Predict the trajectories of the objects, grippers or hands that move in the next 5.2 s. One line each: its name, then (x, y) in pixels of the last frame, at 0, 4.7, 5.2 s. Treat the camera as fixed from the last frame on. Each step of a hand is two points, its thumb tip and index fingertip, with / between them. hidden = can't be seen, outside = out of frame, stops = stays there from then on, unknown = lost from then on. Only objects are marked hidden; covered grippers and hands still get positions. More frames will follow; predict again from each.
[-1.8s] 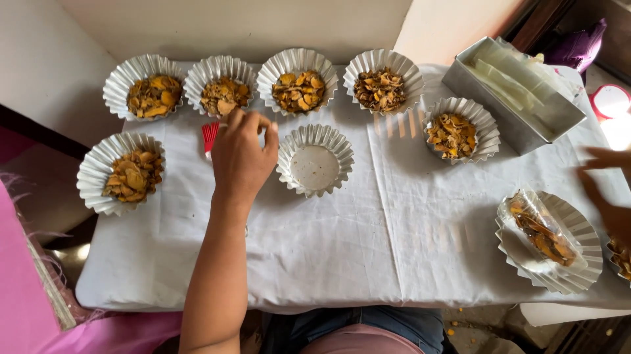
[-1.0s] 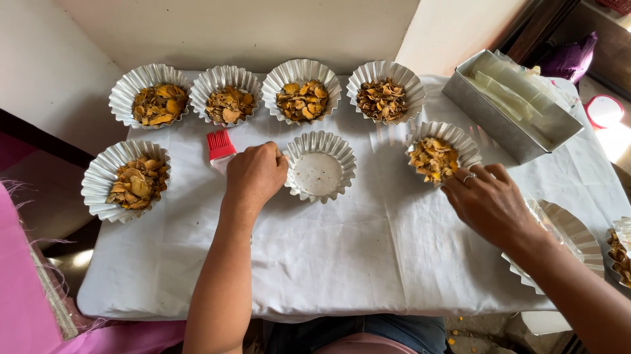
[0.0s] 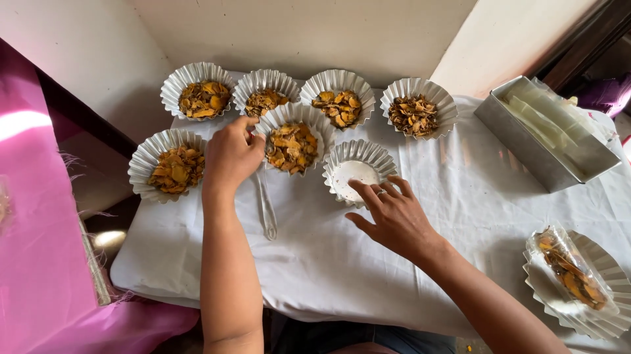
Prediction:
fluted metal tin of dried slices: (294, 140) (305, 165) (305, 165)
small fluted metal tin: (360, 173) (386, 173) (386, 173)
large fluted metal tin of dried slices: outside outside (571, 221)
left hand: (263, 139)/(261, 127) (278, 140)/(269, 136) (279, 141)/(270, 137)

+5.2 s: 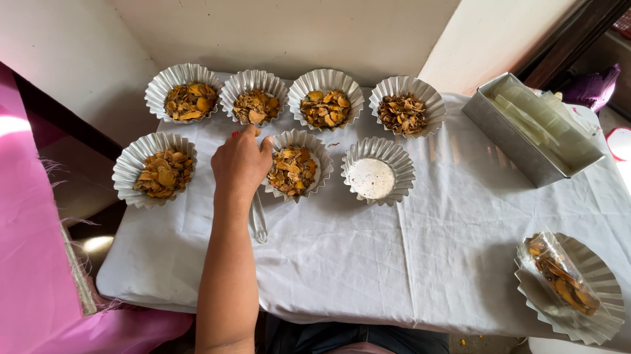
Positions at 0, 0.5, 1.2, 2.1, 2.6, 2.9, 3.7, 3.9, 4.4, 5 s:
large fluted metal tin of dried slices: (555, 214) (492, 161) (161, 258) (156, 255) stops
red silicone brush with clear handle: (254, 192) (254, 192) (254, 192) (254, 192) (254, 192) (247, 186) (257, 142) (258, 140) (241, 133) (224, 123)
left hand: (268, 140)/(259, 137) (313, 138)/(311, 150) (345, 156)/(340, 155) (271, 128)/(264, 128) (239, 170)/(233, 161) (246, 176)/(241, 168) (268, 141)/(263, 139) (271, 139)/(266, 136) (256, 117)/(268, 106) (264, 115)/(268, 110)

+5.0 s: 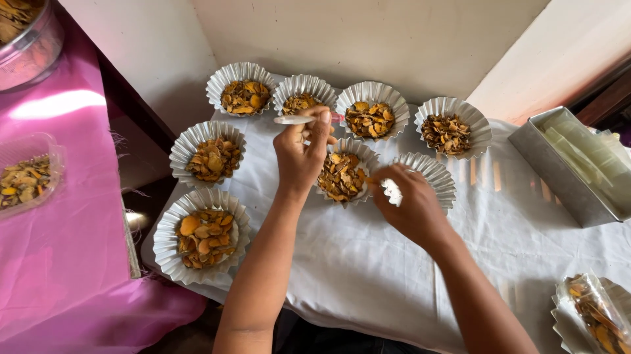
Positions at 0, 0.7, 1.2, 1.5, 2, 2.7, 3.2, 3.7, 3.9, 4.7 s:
red silicone brush with clear handle: (310, 119) (301, 120) (312, 115) (321, 114) (357, 149) (395, 178) (356, 159) (334, 155) (333, 154) (325, 152)
fluted metal tin with plastic packet of slices: (595, 317) (618, 325) (630, 332) outside stops
dried orange slice: (370, 182) (542, 251) (580, 257) (530, 204) (445, 160) (452, 167) (440, 186) (427, 205) stops
left hand: (327, 117)/(329, 113) (321, 116)/(324, 108) (324, 117)/(328, 111) (335, 120)/(337, 122) (359, 150)/(354, 147) (404, 177)/(415, 164) (367, 148)/(373, 129) (352, 137)/(354, 122) (352, 136)/(355, 121) (343, 140)/(349, 133)
right hand: (369, 189)/(367, 181) (546, 255)/(545, 252) (582, 261)/(585, 262) (525, 206)/(529, 204) (441, 165)/(439, 157) (446, 167)/(449, 169) (428, 177)/(433, 162) (344, 182)/(346, 178) (353, 179)/(356, 179) (421, 176)/(422, 175)

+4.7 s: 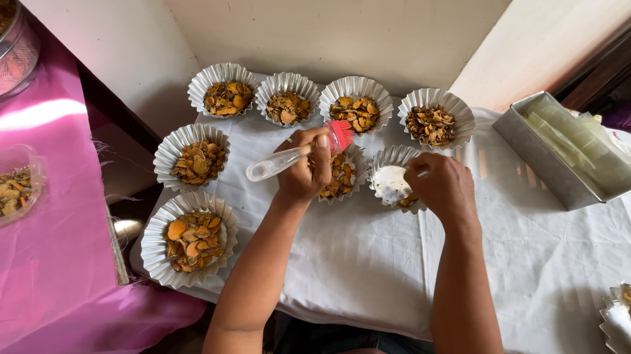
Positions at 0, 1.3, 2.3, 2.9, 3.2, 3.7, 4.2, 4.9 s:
red silicone brush with clear handle: (301, 151) (320, 155) (297, 154) (314, 156) (288, 148) (328, 136) (321, 134) (305, 129)
left hand: (323, 139)/(330, 131) (334, 147)/(337, 153) (316, 139)/(322, 139) (326, 145)/(332, 148) (308, 136)/(316, 139) (330, 141)/(324, 151) (331, 140)/(322, 158) (320, 130)/(319, 142)
right hand: (408, 171)/(409, 170) (372, 156)/(380, 149) (330, 184)/(330, 180) (355, 160)/(365, 145) (397, 160)/(397, 154) (343, 187)/(346, 184) (349, 178)/(340, 164) (339, 186)/(338, 176)

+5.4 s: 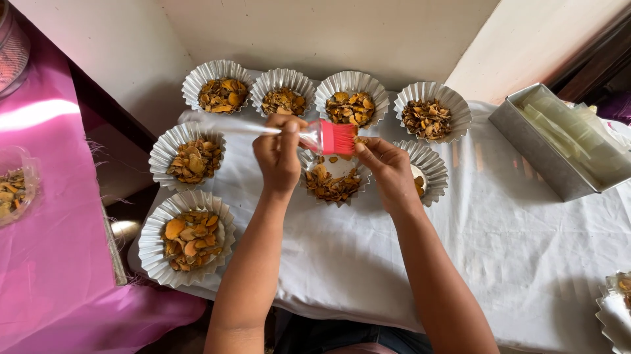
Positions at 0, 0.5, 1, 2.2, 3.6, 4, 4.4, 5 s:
red silicone brush with clear handle: (276, 131) (277, 121) (275, 126) (268, 124) (263, 124) (268, 125) (264, 129) (289, 127)
dried orange slice: hidden hidden hidden hidden hidden hidden (336, 158) (355, 142)
left hand: (291, 123)/(306, 129) (293, 117)/(305, 127) (300, 122)/(309, 133) (288, 118)/(298, 127) (286, 119)/(297, 127) (290, 120)/(300, 129) (287, 122)/(298, 131) (307, 127)/(317, 140)
right hand: (355, 145)/(350, 144) (360, 146)/(355, 148) (373, 138)/(366, 139) (334, 166)/(331, 180) (322, 191)/(325, 192) (324, 188)/(329, 194) (344, 167)/(341, 157) (363, 150)/(363, 141)

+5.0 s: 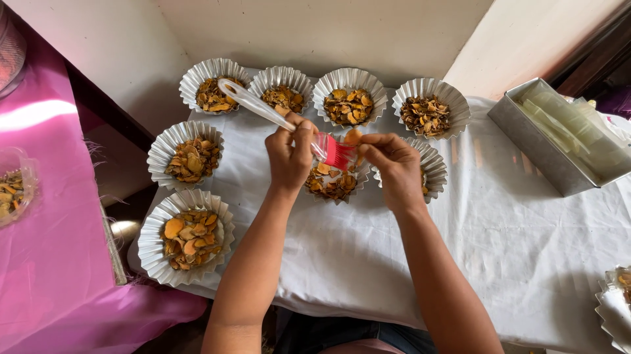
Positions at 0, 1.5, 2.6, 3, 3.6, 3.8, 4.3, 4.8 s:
red silicone brush with clear handle: (287, 125) (266, 121) (258, 126) (267, 132) (275, 126) (273, 130) (275, 117) (296, 121)
left hand: (305, 124)/(315, 137) (287, 116)/(297, 128) (282, 122)/(294, 131) (291, 127)/(304, 136) (295, 121)/(306, 131) (299, 125)/(310, 134) (294, 112)/(304, 122) (311, 116)/(319, 126)
right hand: (361, 147)/(361, 138) (327, 184)/(331, 187) (343, 162)/(341, 148) (350, 153)/(349, 142) (348, 153)/(348, 142) (349, 150)/(350, 141) (417, 164)/(411, 155) (404, 192)/(410, 169)

